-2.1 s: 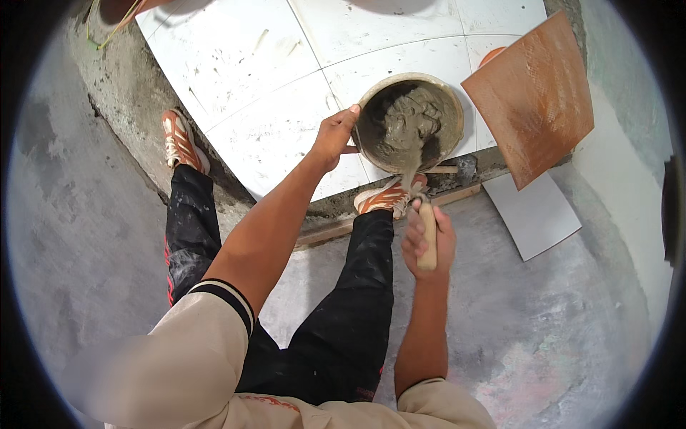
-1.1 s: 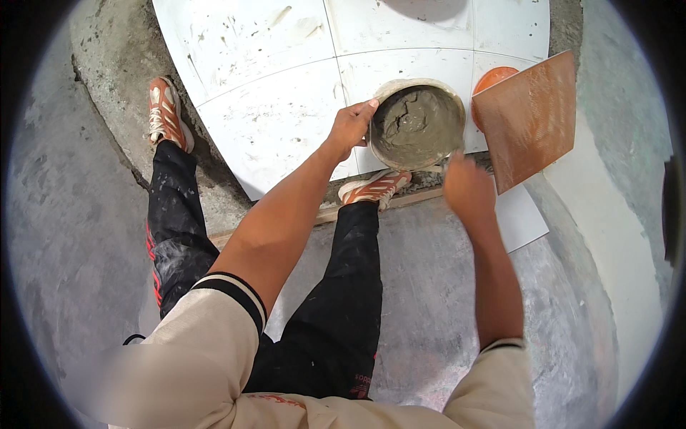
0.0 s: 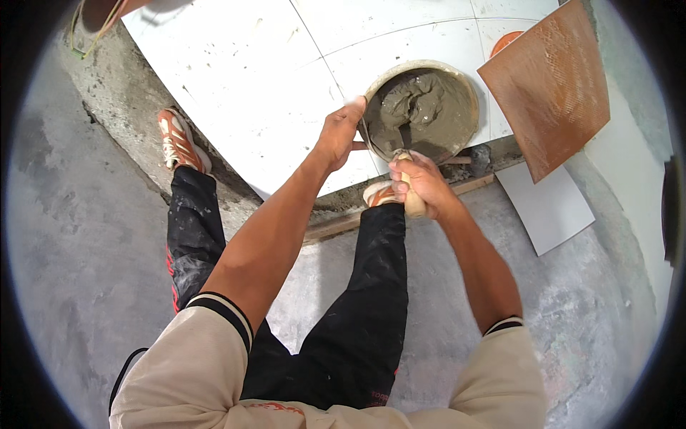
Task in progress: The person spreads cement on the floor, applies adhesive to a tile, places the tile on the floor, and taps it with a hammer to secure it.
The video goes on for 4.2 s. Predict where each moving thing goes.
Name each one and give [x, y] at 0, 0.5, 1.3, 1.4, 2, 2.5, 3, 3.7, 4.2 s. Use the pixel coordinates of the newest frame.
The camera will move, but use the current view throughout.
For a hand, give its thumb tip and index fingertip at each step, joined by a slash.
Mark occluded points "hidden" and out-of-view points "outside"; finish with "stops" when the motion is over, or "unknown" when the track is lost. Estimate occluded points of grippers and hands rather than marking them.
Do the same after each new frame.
steel trowel with wooden handle: [405, 152] [436, 132] [442, 159] [436, 151] [442, 153] [402, 137] [425, 169] [426, 139] [453, 139]
right hand: [394, 165]/[397, 165] [452, 134]/[446, 136] [425, 161]/[432, 161] [429, 157]/[435, 158] [430, 159]/[442, 152] [392, 143]/[394, 147] [442, 187]/[431, 184] [422, 152]/[429, 153] [445, 145]/[460, 144]

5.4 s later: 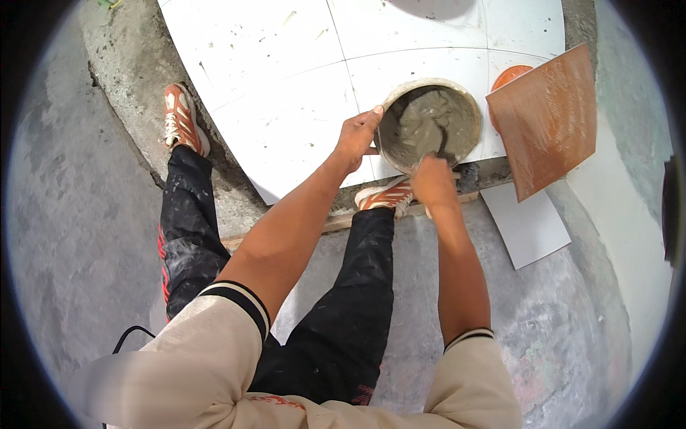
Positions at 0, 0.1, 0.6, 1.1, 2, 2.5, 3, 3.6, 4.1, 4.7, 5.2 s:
steel trowel with wooden handle: [428, 157] [430, 178] [464, 158] [470, 147] [451, 163] [422, 169] [444, 189] [409, 162] [413, 179] [559, 162] [520, 173]
left hand: [381, 107]/[384, 118] [383, 106]/[383, 117] [384, 105]/[385, 117] [383, 106]/[386, 117] [376, 106]/[384, 121] [378, 108]/[382, 121] [379, 107]/[383, 120] [389, 112]/[390, 124] [361, 99]/[360, 106] [450, 75]/[438, 62] [498, 100]/[490, 66]
right hand: [416, 168]/[426, 169] [423, 189]/[432, 189] [447, 171]/[452, 172] [468, 151]/[472, 157] [458, 170]/[452, 168] [412, 179]/[422, 179] [439, 202]/[448, 204] [404, 165]/[406, 172] [410, 191]/[410, 190] [550, 160]/[551, 160] [524, 176]/[512, 176]

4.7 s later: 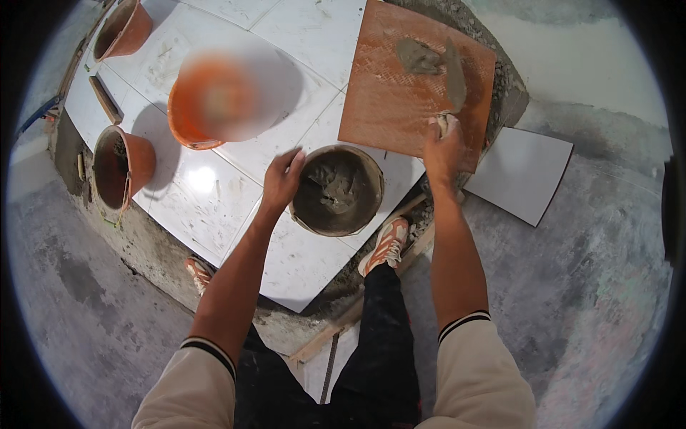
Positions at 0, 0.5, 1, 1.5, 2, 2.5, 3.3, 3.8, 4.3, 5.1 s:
steel trowel with wooden handle: [449, 109] [433, 155] [480, 101] [447, 90] [479, 117] [398, 82] [451, 38] [488, 84] [444, 91] [429, 63]
left hand: [300, 155]/[298, 149] [358, 128]/[338, 109] [366, 136]/[335, 103] [367, 140]/[337, 108] stops
right hand: [436, 120]/[444, 116] [435, 155]/[433, 164] [481, 99]/[476, 114] [451, 97]/[460, 104] [487, 120]/[474, 128] [397, 81]/[399, 97] [452, 35]/[454, 36] [491, 80]/[486, 90] [443, 94]/[448, 103] [422, 65]/[431, 75]

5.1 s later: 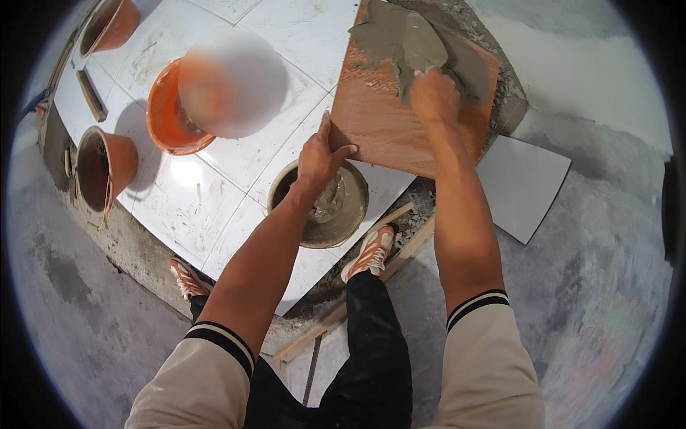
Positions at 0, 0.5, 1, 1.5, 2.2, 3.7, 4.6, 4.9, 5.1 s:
steel trowel with wooden handle: [427, 69] [486, 99] [496, 109] [499, 122] [420, 94] [399, 189] [349, 173] [341, 105] [362, 45]
left hand: [354, 150]/[324, 113] [353, 150]/[323, 115] [352, 150]/[320, 114] [353, 150]/[322, 113] [341, 152]/[329, 133] [221, 344]/[204, 335] stops
right hand: [418, 71]/[427, 81] [494, 98]/[486, 111] [496, 110]/[496, 120] [505, 120]/[495, 128] [427, 88]/[420, 100] [397, 203]/[406, 198] [360, 184]/[349, 190] [349, 107]/[338, 117] [370, 48]/[360, 56]

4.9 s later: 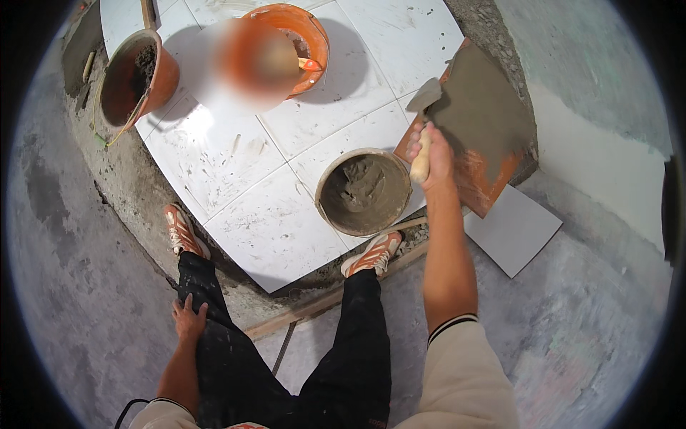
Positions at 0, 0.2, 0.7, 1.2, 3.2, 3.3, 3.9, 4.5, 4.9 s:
steel trowel with wooden handle: [424, 118] [457, 79] [477, 118] [450, 159] [396, 252] [392, 251] [351, 224] [434, 225] [439, 217]
left hand: [205, 308]/[189, 295] [205, 307]/[188, 295] [204, 306]/[188, 295] [203, 306]/[186, 294] [204, 310]/[187, 296] [205, 311]/[188, 296] [206, 309]/[188, 294] [205, 308]/[187, 292] [219, 276]/[207, 263]
right hand: [430, 123]/[418, 126] [463, 84]/[451, 85] [476, 123]/[484, 117] [449, 169]/[457, 161] [401, 246]/[405, 246] [391, 254]/[396, 254] [352, 227]/[355, 234] [421, 234]/[428, 230] [437, 224]/[434, 225]

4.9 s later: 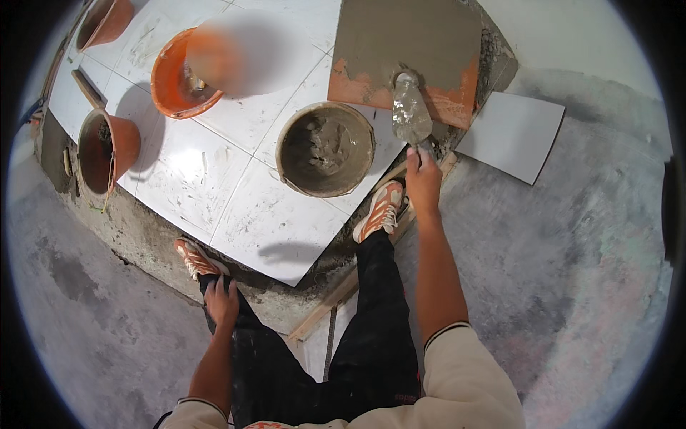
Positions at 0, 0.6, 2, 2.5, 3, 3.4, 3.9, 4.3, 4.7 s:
steel trowel with wooden handle: [415, 144] [454, 126] [432, 184] [480, 156] [464, 159] [477, 141] [410, 139] [383, 153] [362, 149]
left hand: [232, 285]/[220, 277] [345, 98]/[313, 81] [346, 99]/[318, 88] [342, 99]/[314, 87] [342, 100]/[314, 87] [344, 98]/[317, 87] [309, 110]/[292, 98] [215, 254]/[203, 246] [232, 323]/[217, 315]
right hand: [415, 152]/[415, 156] [454, 132]/[457, 133] [437, 187]/[433, 192] [479, 154]/[474, 160] [466, 168]/[469, 168] [482, 143]/[477, 154] [423, 141]/[410, 152] [394, 157]/[381, 167] [367, 147]/[364, 161]

